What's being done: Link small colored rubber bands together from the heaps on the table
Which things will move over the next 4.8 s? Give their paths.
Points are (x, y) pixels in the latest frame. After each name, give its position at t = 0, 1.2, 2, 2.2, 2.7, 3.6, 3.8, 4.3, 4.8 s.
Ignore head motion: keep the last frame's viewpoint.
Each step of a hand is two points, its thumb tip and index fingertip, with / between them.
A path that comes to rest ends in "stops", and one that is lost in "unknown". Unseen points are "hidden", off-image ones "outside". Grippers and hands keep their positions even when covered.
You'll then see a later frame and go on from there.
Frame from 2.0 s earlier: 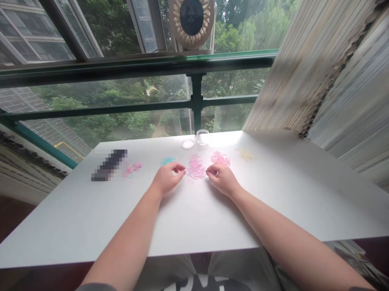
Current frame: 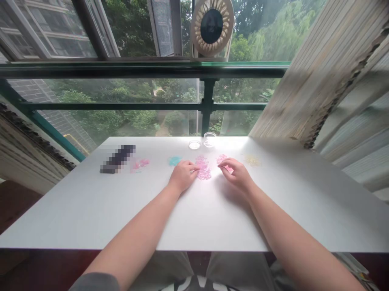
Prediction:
right hand: (222, 169)/(218, 169) (207, 179)/(200, 177) (213, 178)/(203, 170) (212, 179)/(202, 165) (209, 180)/(201, 168) (212, 179)/(203, 163) (214, 178)/(206, 162) stops

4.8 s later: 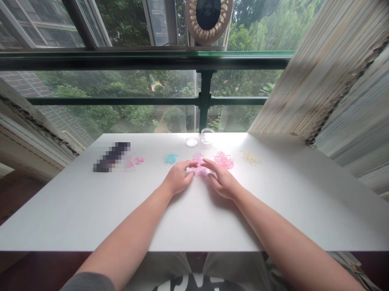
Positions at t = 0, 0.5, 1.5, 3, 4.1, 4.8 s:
left hand: (193, 173)/(199, 164) (195, 173)/(199, 163) (194, 171)/(197, 163) (191, 176)/(196, 170) (134, 175)/(134, 172) (131, 171)/(133, 173)
right hand: (211, 176)/(203, 159) (210, 175)/(202, 159) (209, 177)/(199, 163) (209, 178)/(199, 176) (221, 176)/(216, 179) (220, 177)/(216, 180)

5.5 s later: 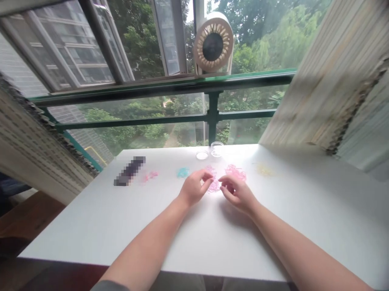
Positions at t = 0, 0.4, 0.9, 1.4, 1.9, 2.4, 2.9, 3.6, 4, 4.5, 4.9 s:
left hand: (212, 181)/(213, 179) (215, 190)/(214, 190) (215, 194)/(215, 193) (212, 192)/(213, 194) (212, 192)/(213, 194) (207, 190)/(209, 192) (210, 193)/(211, 194) (211, 193)/(212, 194) (214, 195)/(214, 194) (212, 194)/(212, 195) (211, 194)/(212, 195)
right hand: (222, 190)/(219, 184) (219, 191)/(218, 191) (221, 192)/(220, 194) (221, 191)/(220, 194) (222, 192)/(221, 194) (226, 188)/(226, 190) (219, 193)/(219, 194) (222, 194)/(220, 196) stops

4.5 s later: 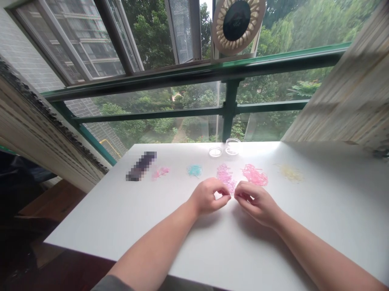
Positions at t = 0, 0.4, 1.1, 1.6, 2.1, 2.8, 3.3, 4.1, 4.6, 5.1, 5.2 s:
small translucent rubber band: (233, 196) (233, 195) (234, 193) (234, 199) (232, 193) (234, 204) (233, 202) (232, 196) stops
left hand: (228, 197)/(229, 198) (227, 196)/(228, 198) (226, 194)/(226, 195) (229, 199)/(230, 201) (223, 191)/(223, 193) (231, 204)/(229, 204) (227, 200)/(225, 201) (229, 196)/(230, 198) (230, 198)/(230, 196) stops
right hand: (238, 197)/(237, 201) (239, 198)/(238, 201) (242, 198)/(244, 197) (241, 204)/(244, 205) (244, 202)/(247, 203) (240, 206)/(243, 207) (241, 204)/(246, 206) (237, 199)/(237, 200) (238, 200)/(238, 203) stops

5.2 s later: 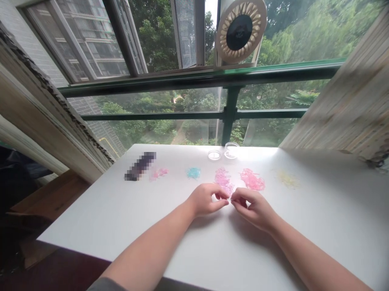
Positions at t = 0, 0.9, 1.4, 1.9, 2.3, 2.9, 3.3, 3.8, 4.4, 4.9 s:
small translucent rubber band: (230, 201) (229, 200) (210, 183) (189, 170) (191, 170) hidden hidden hidden hidden hidden
left hand: (227, 203)/(229, 199) (226, 200)/(227, 200) (208, 185)/(209, 186) (187, 171)/(189, 170) (189, 171)/(191, 170) (189, 172)/(192, 171) (184, 175)/(192, 170) (184, 175)/(191, 167) (179, 184)/(178, 180) (153, 183)/(149, 182)

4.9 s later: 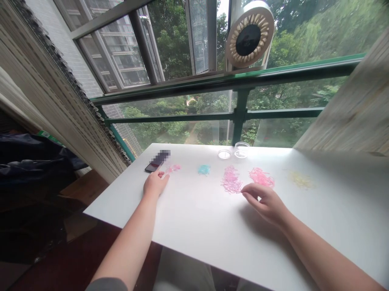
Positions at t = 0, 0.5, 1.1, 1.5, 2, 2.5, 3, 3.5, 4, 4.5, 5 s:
small pink rubber band: hidden hidden hidden hidden (167, 172) (174, 175) (204, 181) (236, 190) stops
left hand: (168, 176)/(164, 175) (166, 175)/(166, 175) (167, 174)/(166, 176) (169, 173)/(167, 175) (165, 173)/(166, 173) (174, 176)/(173, 173) (203, 182)/(204, 180) (237, 191)/(235, 188) (236, 193)/(231, 189) (236, 194)/(235, 189) (237, 192)/(235, 188)
right hand: (245, 195)/(242, 197) (245, 195)/(243, 196) (246, 193)/(244, 194) (246, 193)/(244, 195) (246, 193)/(245, 195) (246, 193)/(244, 195) (244, 194)/(242, 191) (242, 195)/(237, 186) (242, 198)/(236, 192) (241, 200)/(234, 193) (239, 199)/(235, 195)

